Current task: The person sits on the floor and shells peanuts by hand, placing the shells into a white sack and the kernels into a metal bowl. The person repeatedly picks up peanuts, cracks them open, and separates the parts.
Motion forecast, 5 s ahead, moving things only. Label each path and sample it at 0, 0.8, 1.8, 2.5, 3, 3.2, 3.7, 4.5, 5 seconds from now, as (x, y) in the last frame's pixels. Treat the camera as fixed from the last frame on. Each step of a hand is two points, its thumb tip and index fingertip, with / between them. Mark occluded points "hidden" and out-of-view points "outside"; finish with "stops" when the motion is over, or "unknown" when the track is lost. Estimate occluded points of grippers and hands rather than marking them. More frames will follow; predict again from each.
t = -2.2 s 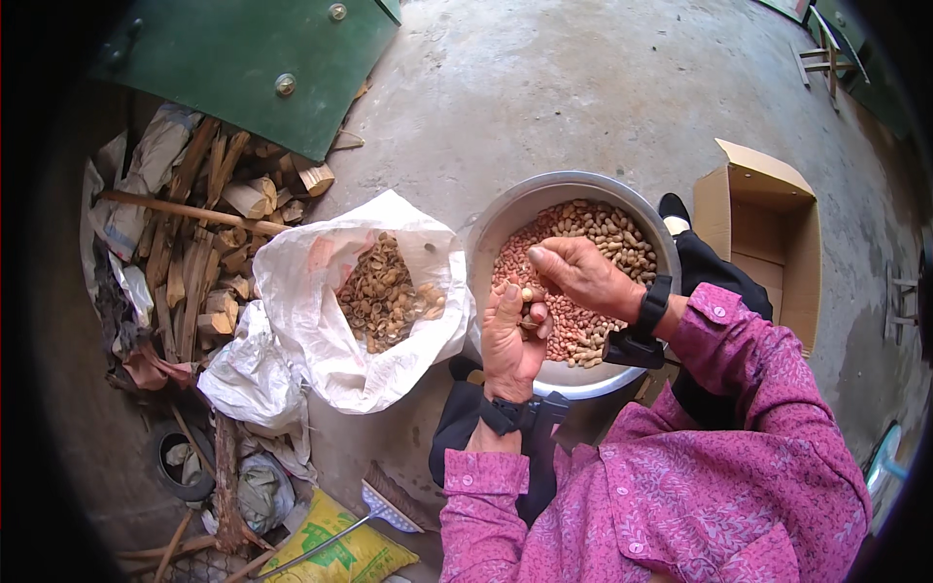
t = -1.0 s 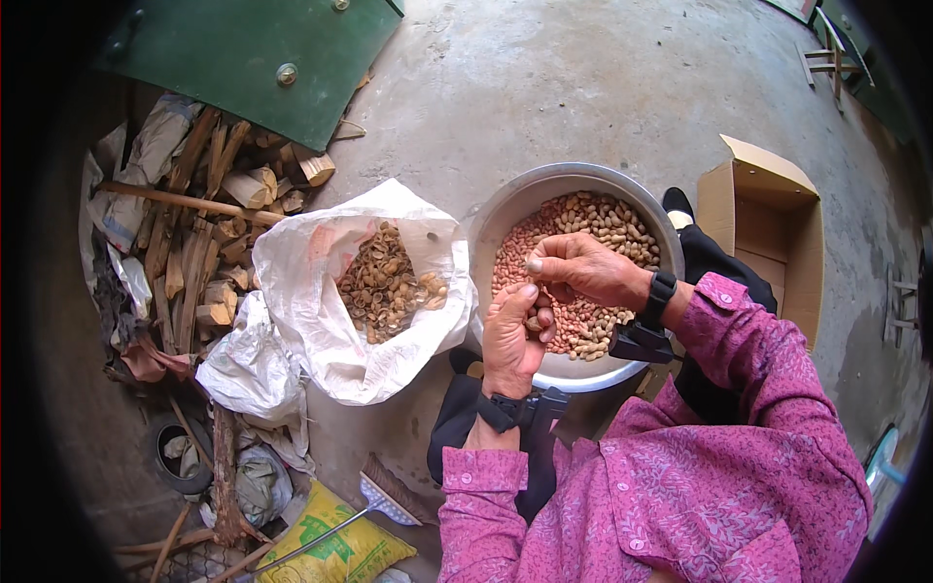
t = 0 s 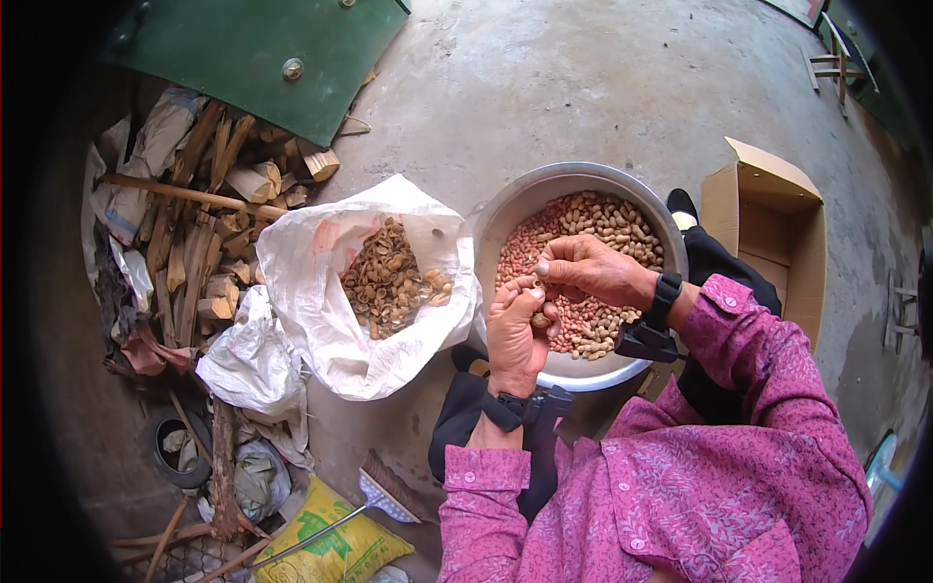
handful of unshelled peanuts: (539, 319) (543, 324) (545, 316) (549, 330) (550, 338) (546, 328) (550, 310) (564, 298) (560, 306)
tan peanut pod: (539, 284) (537, 292) (558, 248) (574, 249) hidden hidden hidden hidden hidden
tan peanut pod: hidden hidden hidden hidden hidden hidden (560, 279) (579, 255) (567, 262)
left hand: (536, 291)/(536, 279) (541, 291)/(539, 282) (539, 281)/(533, 275) (549, 297)/(546, 291) (519, 293)/(549, 301) (497, 284)/(550, 288) (506, 263)/(557, 264) (541, 250)/(567, 251) (550, 263)/(559, 258)
right hand: (539, 264)/(542, 277) (544, 279)/(554, 281) (558, 244)/(573, 260) (572, 239)/(570, 253) (503, 223)/(487, 228) (526, 229)/(514, 238) (577, 273)/(571, 263) (589, 260)/(589, 260) (583, 252)/(578, 267)

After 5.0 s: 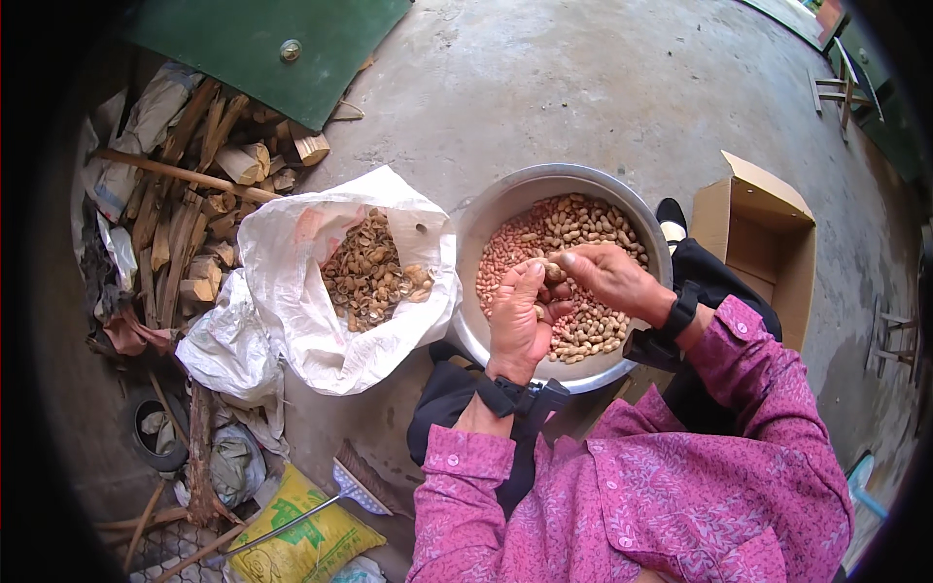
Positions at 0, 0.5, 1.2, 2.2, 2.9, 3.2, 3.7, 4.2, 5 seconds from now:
handful of unshelled peanuts: (541, 310) (545, 314) hidden hidden hidden hidden hidden hidden (510, 329)
tan peanut pod: (551, 267) (550, 266) (540, 274) (532, 281) (529, 281) (528, 282) (524, 289) (524, 287) (508, 283)
left hand: (534, 267)/(543, 263) (538, 270)/(555, 266) (535, 281)/(539, 272) (530, 288)/(533, 274) (527, 289)/(529, 285) (533, 292)/(519, 288) (534, 297)/(523, 290) (526, 296)/(521, 292) (500, 292)/(505, 280)
right hand: (567, 259)/(562, 273) (560, 258)/(552, 285) (547, 265)/(530, 296) (526, 264)/(497, 301) (518, 279)/(502, 295) (526, 262)/(526, 280) (523, 275)/(526, 283) (526, 271)/(536, 284) (529, 247)/(539, 276)

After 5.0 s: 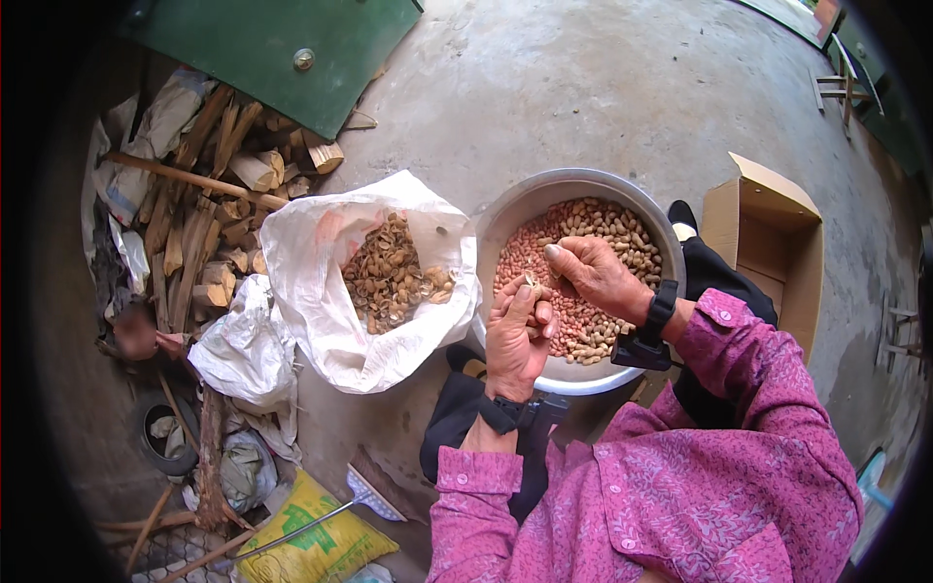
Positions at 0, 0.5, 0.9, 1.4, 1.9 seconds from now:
right hand: (551, 246)/(560, 274) (551, 260)/(547, 272) (543, 279)/(535, 279) (548, 267)/(547, 283) (564, 244)/(558, 263)

